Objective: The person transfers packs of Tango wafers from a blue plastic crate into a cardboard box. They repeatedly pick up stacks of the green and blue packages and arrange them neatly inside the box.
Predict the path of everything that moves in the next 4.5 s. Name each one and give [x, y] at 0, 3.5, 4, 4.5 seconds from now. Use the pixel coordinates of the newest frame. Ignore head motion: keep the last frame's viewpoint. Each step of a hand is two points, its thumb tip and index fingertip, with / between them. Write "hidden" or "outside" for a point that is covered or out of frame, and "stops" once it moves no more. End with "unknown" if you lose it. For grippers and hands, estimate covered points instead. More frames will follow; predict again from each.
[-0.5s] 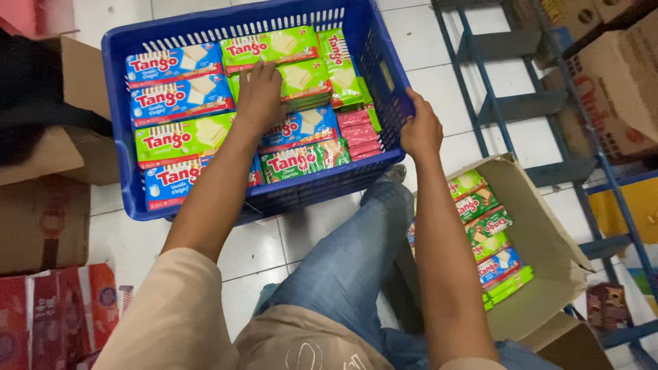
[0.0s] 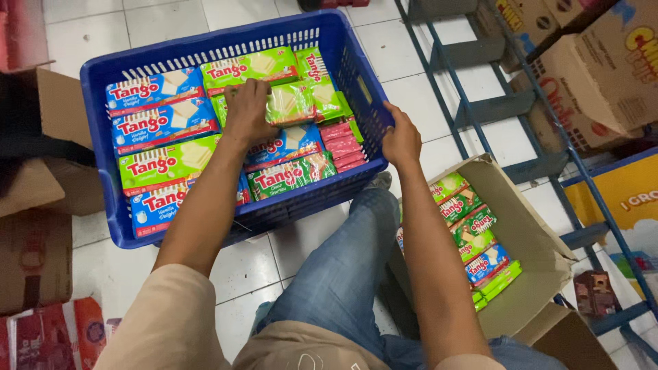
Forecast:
stack of light green Tango wafer packs: [266, 107] [511, 172] [519, 201] [519, 201]
right hand: [392, 128]/[386, 101] [488, 197]/[503, 180] [476, 196]/[492, 179] [427, 142]/[429, 116]

